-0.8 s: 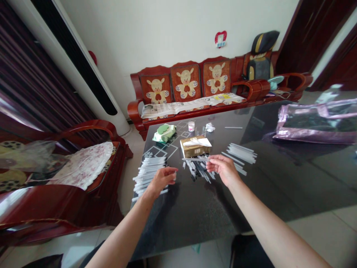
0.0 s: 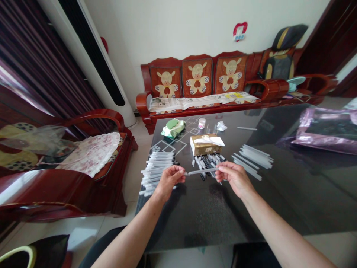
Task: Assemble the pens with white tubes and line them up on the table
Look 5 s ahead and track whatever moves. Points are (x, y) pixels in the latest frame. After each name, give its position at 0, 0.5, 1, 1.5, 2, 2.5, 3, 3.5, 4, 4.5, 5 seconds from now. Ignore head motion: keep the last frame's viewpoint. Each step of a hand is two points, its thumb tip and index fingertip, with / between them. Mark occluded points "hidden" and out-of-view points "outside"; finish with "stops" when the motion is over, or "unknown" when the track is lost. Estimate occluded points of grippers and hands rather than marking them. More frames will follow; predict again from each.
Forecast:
white pen tube: (202, 171) (199, 172) (198, 173) (198, 173) (198, 175) (197, 176) (195, 177) (189, 179) stops
right hand: (219, 168)/(218, 167) (214, 170)/(213, 170) (213, 172)/(210, 172) (213, 171)/(212, 176) (212, 169)/(215, 181) (211, 175)/(208, 176) (207, 179)/(208, 184) (196, 184)/(194, 192) (195, 188)/(195, 195) (197, 187)/(196, 195) (198, 185)/(198, 192)

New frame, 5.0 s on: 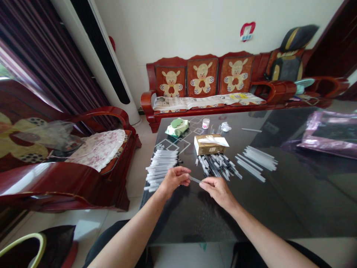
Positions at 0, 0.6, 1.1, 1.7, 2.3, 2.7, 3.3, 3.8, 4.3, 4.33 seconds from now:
white pen tube: (194, 179) (168, 159) (167, 162) hidden hidden hidden hidden hidden hidden hidden
white pen tube: hidden (251, 171) (251, 171) (251, 171) (248, 166) (218, 170) (194, 179) (194, 180) (198, 184) (198, 184)
left hand: (190, 173)/(191, 172) (161, 160)/(164, 159) (155, 163)/(158, 162) (195, 185)/(201, 183) (197, 188)/(203, 186) (201, 183)/(202, 179) (194, 175)/(195, 180) (195, 176)/(196, 179) (199, 179)/(198, 186) (199, 179)/(198, 186)
right hand: (202, 183)/(202, 190) (210, 177)/(209, 180) (213, 178)/(210, 181) (258, 177)/(259, 177) (251, 175)/(255, 176) (222, 180)/(225, 182) (209, 172)/(206, 171) (223, 165)/(221, 163) (227, 173)/(226, 175) (227, 173)/(225, 175)

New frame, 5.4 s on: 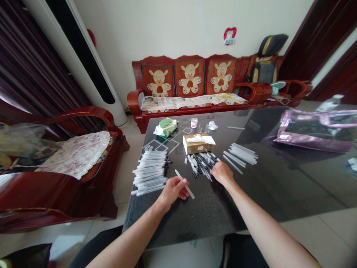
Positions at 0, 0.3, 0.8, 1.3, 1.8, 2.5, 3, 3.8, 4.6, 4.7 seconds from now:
white pen tube: (185, 184) (182, 181) (169, 169) (169, 169) (175, 174) (184, 182) stops
thin pen refill: hidden (207, 167) (191, 183) (190, 183) (190, 185) hidden hidden hidden hidden hidden
left hand: (187, 179)/(188, 185) (184, 176)/(186, 180) (169, 166)/(172, 166) (170, 165)/(171, 167) (176, 169)/(178, 172) (185, 178)/(180, 173) (181, 176)/(180, 176) stops
right hand: (213, 172)/(213, 172) (210, 169)/(210, 171) (202, 192)/(202, 192) (202, 192)/(202, 192) (199, 192)/(200, 192) (197, 188)/(192, 185) (214, 166)/(212, 167) (207, 161)/(207, 162) (212, 167)/(213, 169) (211, 167)/(211, 166)

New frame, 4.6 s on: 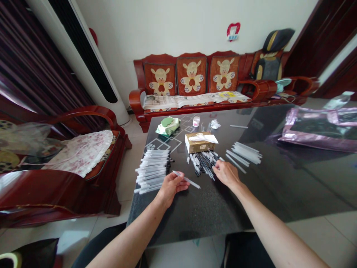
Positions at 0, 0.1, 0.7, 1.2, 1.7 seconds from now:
white pen tube: (187, 179) (187, 179) (184, 175) (182, 173) (182, 173)
small pen tip: hidden (214, 164) (205, 167) (196, 177) (195, 177)
left hand: (184, 175)/(183, 175) (184, 175)/(183, 175) (181, 171)/(180, 172) stops
right hand: (214, 167)/(216, 168) (214, 166)/(214, 165) (206, 167)/(203, 167) (198, 177)/(197, 176) (197, 177)/(197, 176)

